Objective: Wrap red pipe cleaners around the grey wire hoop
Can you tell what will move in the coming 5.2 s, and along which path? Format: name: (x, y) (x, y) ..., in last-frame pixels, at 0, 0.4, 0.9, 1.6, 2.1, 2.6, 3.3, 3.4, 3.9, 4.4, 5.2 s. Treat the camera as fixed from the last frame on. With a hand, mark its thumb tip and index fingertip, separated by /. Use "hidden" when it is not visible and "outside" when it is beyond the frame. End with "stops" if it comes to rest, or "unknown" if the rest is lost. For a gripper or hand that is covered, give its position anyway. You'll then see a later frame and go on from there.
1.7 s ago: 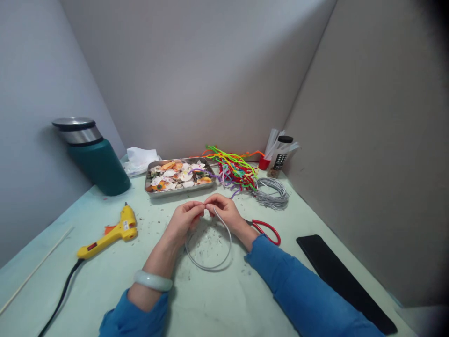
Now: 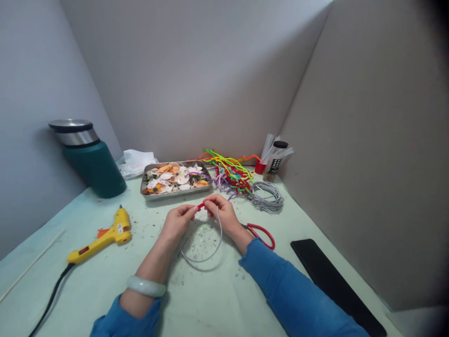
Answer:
grey wire hoop with red-wrapped end: (201, 233) (202, 232) (205, 244) (205, 245) (205, 245) (206, 247) (207, 250) stops
long red pipe cleaner: hidden hidden hidden (243, 173) (244, 172) (244, 160) (252, 161) (247, 168) (236, 152) (210, 166) (176, 199)
left hand: (201, 207)/(201, 211) (202, 208)/(202, 210) (207, 217)/(207, 221) (208, 219)/(210, 221) (207, 218)/(210, 221) (208, 220)/(211, 222) (210, 223)/(213, 223) (210, 223)/(213, 223) (211, 225)/(214, 224) (202, 205)/(203, 199) (182, 194)/(186, 190)
right hand: (207, 202)/(206, 203) (209, 199)/(208, 198) (237, 190)/(235, 187) (245, 171)/(242, 171) (246, 164)/(246, 167) (256, 129)/(253, 131) (261, 132)/(255, 127) (255, 136)/(250, 134) (251, 129)/(244, 137) (224, 158)/(215, 155) (197, 191)/(198, 196)

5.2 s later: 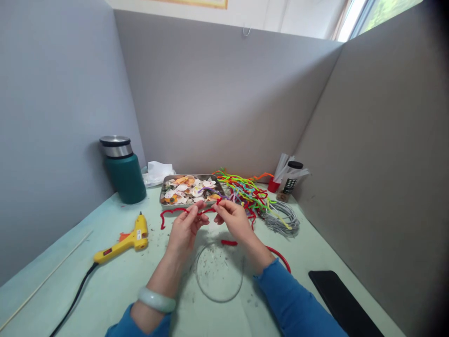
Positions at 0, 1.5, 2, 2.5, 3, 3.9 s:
long red pipe cleaner: (194, 212) (197, 213) (204, 212) (206, 215) stops
red and yellow scissors with short dark blades: (274, 255) (274, 255) (274, 255) (274, 255) (274, 255) (263, 268)
left hand: (200, 207)/(203, 203) (203, 208)/(204, 211) (210, 212)/(212, 214) (210, 215)/(212, 210) (210, 217)/(209, 212) (211, 220)/(209, 218)
right hand: (214, 205)/(214, 210) (210, 222)/(210, 223) (210, 216)/(208, 217) (209, 216)/(209, 218) (208, 217)/(207, 217) (272, 271)/(261, 254)

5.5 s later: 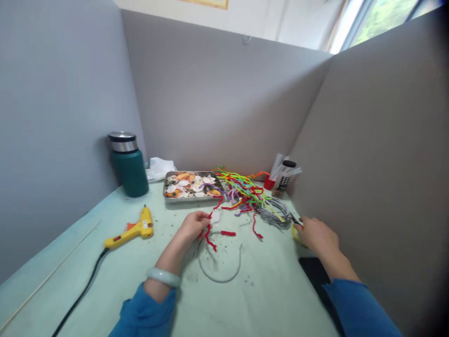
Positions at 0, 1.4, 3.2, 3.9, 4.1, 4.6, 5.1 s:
long red pipe cleaner: (209, 221) (204, 231) (204, 231) (211, 220) (209, 221) (201, 222) (207, 227)
red and yellow scissors with long silver blades: hidden hidden (127, 245) (255, 225) (255, 224) (260, 219) (242, 236)
long thin pale stick: (58, 265) outside (89, 257) stops
left hand: (209, 220)/(211, 219) outside (103, 292)/(101, 275) (213, 225)/(212, 226) (217, 215)/(216, 214) (214, 211)/(213, 210) (217, 215)/(212, 213)
right hand: (297, 224)/(299, 226) outside/(0, 336) (118, 277)/(107, 263) (253, 231)/(255, 207) (252, 233)/(254, 207) (258, 225)/(257, 208) (235, 245)/(237, 225)

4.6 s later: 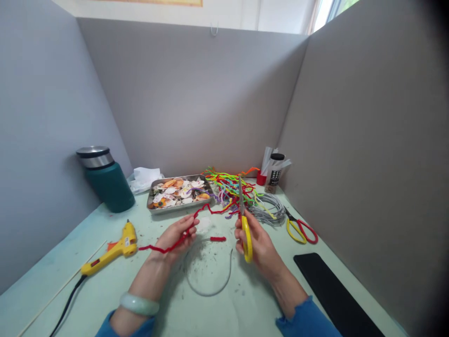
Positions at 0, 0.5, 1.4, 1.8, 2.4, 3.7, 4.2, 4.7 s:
long red pipe cleaner: (185, 232) (190, 238) (189, 229) (190, 230) (189, 231) (205, 231) (205, 226) (190, 224)
red and yellow scissors with long silver blades: (244, 223) (227, 243) (222, 248) (222, 250) (222, 250) (235, 204) (233, 205) (222, 248)
left hand: (197, 220)/(196, 219) (197, 224)/(194, 222) (190, 223)/(184, 210) (191, 223)/(185, 209) (192, 222)/(184, 209) (209, 238)/(206, 238) (205, 229)/(205, 235) (191, 225)/(191, 231)
right hand: (242, 231)/(241, 211) (220, 254)/(221, 232) (217, 261)/(217, 239) (215, 260)/(215, 239) (212, 262)/(213, 243) (221, 204)/(229, 195) (222, 207)/(228, 198) (216, 256)/(216, 241)

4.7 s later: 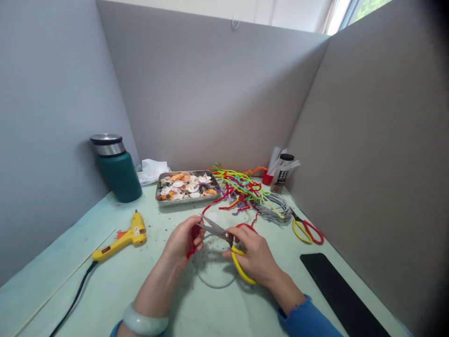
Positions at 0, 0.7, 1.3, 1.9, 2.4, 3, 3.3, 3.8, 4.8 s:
left hand: (203, 219)/(203, 224) (207, 220)/(206, 226) (206, 218)/(207, 225) (206, 216)/(206, 221) (211, 219)/(210, 225) (210, 219)/(209, 225) (209, 216)/(209, 220) (211, 218)/(213, 218) (201, 218)/(203, 219)
right hand: (227, 250)/(227, 235) (228, 248)/(227, 234) (225, 249)/(226, 239) (227, 248)/(228, 233) (230, 244)/(230, 233) (228, 244)/(231, 236) (229, 243)/(231, 230) stops

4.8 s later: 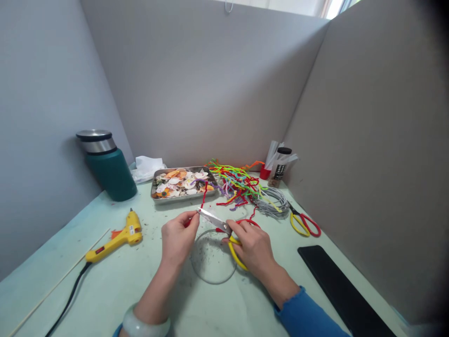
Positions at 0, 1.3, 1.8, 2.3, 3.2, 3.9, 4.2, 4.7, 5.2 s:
long red pipe cleaner: (200, 211) (200, 211) (195, 207) (199, 202) (223, 226) (221, 219) (234, 223) (243, 272) (235, 271)
red and yellow scissors with long silver blades: (231, 232) (232, 236) (240, 226) (257, 230) (277, 235) stops
left hand: (198, 215)/(200, 216) (199, 212)/(199, 212) (196, 208)/(198, 210) (202, 215)/(201, 205) (222, 231)/(222, 237) (218, 224)/(213, 236) (223, 240)/(216, 255) (217, 222)/(216, 226) (201, 215)/(204, 210)
right hand: (228, 237)/(228, 224) (226, 240)/(228, 230) (234, 230)/(237, 220) (263, 233)/(261, 227) (229, 211)/(228, 218) (245, 204)/(245, 205) (249, 203)/(248, 203) (215, 232)/(218, 238) (208, 239)/(212, 243)

